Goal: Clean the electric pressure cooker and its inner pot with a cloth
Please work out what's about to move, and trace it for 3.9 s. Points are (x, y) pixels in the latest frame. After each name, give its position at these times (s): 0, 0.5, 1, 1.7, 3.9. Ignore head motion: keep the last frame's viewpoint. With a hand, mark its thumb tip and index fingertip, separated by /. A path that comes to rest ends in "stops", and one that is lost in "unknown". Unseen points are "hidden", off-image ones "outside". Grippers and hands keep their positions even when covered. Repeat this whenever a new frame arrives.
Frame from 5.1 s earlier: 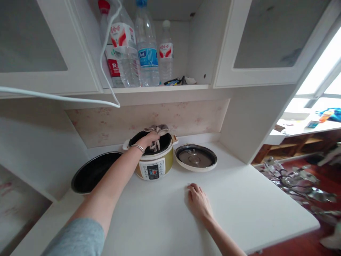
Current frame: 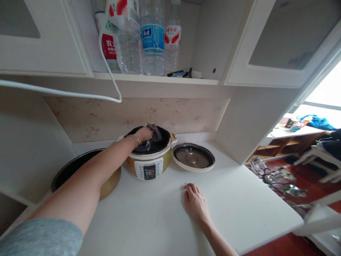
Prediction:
gray-brown cleaning cloth: (153, 134) (156, 143) (161, 133) (175, 194) (156, 229)
gold inner pot with black interior: (91, 176) (91, 176) (91, 176) (91, 176) (107, 117)
left hand: (149, 141)/(151, 141) (162, 145)/(162, 142) (165, 132)/(165, 129) (182, 211)/(186, 202) (85, 133)/(83, 125)
right hand: (188, 192)/(184, 188) (188, 193)/(184, 189) (188, 192)/(184, 188) (180, 241)/(174, 241) (136, 130)/(135, 130)

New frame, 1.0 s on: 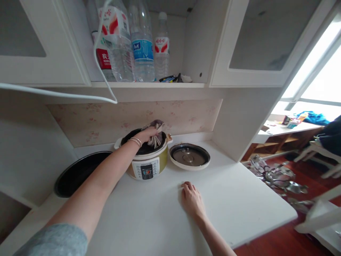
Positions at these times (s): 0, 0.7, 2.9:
gray-brown cleaning cloth: (156, 134) (170, 190) (150, 221)
gold inner pot with black interior: (83, 176) (83, 176) (103, 121)
left hand: (160, 133)/(160, 131) (177, 206)/(181, 198) (85, 136)/(83, 129)
right hand: (185, 190)/(181, 187) (176, 235)/(171, 235) (131, 131)/(131, 132)

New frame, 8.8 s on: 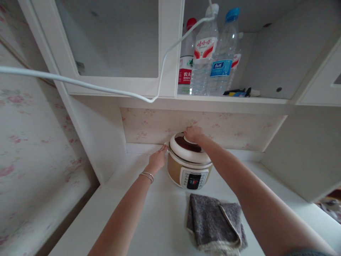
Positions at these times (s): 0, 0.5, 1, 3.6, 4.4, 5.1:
gray-brown cleaning cloth: (215, 223) (215, 223) (215, 223) (192, 155) (181, 144) (195, 157)
gold and white pressure cooker body: (190, 169) (189, 169) (190, 169) (225, 170) stops
round pressure cooker lid: hidden (190, 148) (191, 147) (210, 147) stops
left hand: (162, 157)/(167, 146) (162, 156)/(168, 146) (163, 157)/(168, 146) (167, 149)/(171, 143) (180, 134)/(182, 135) (214, 167)/(215, 154)

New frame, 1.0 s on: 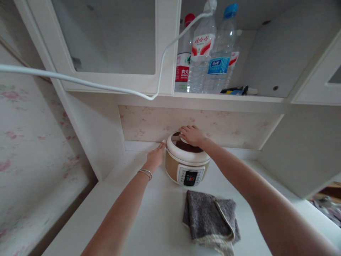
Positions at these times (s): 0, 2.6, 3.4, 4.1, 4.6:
gray-brown cleaning cloth: (210, 219) (188, 152) (179, 142) (192, 154) (209, 141)
gold and white pressure cooker body: (186, 166) (219, 166) stops
round pressure cooker lid: (188, 145) (206, 145) stops
left hand: (161, 155)/(166, 144) (165, 146)/(168, 141) (178, 132)/(180, 133) (211, 164)/(212, 151) (221, 145)/(218, 142)
right hand: (181, 135)/(180, 131) (180, 148)/(177, 146) (224, 215)/(218, 209) (223, 217)/(218, 210) (226, 216)/(220, 210)

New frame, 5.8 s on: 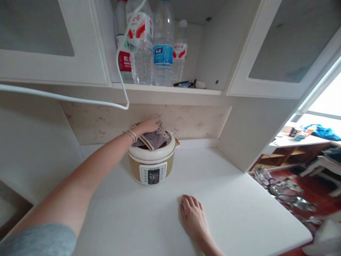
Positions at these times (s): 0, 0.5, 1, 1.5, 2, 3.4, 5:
gray-brown cleaning cloth: (152, 138) (163, 139) (131, 142) (158, 135) (156, 145) (231, 220) (240, 226)
gold and white pressure cooker body: (152, 165) (152, 165) (152, 165) (152, 165) (152, 165) (152, 165) (195, 164)
round pressure cooker lid: (155, 146) (155, 146) (155, 146) (155, 146) (155, 146) (155, 146) (197, 143)
left hand: (160, 124)/(159, 126) (178, 143)/(175, 143) (136, 127)/(137, 131) (172, 127)/(169, 128) (167, 148)/(167, 146) (118, 170)/(122, 165) (180, 174)/(180, 167)
right hand: (184, 204)/(181, 201) (184, 204)/(181, 200) (183, 205)/(181, 201) (184, 204)/(181, 201) (184, 204)/(181, 200) (238, 209)/(236, 205) (185, 228)/(182, 213)

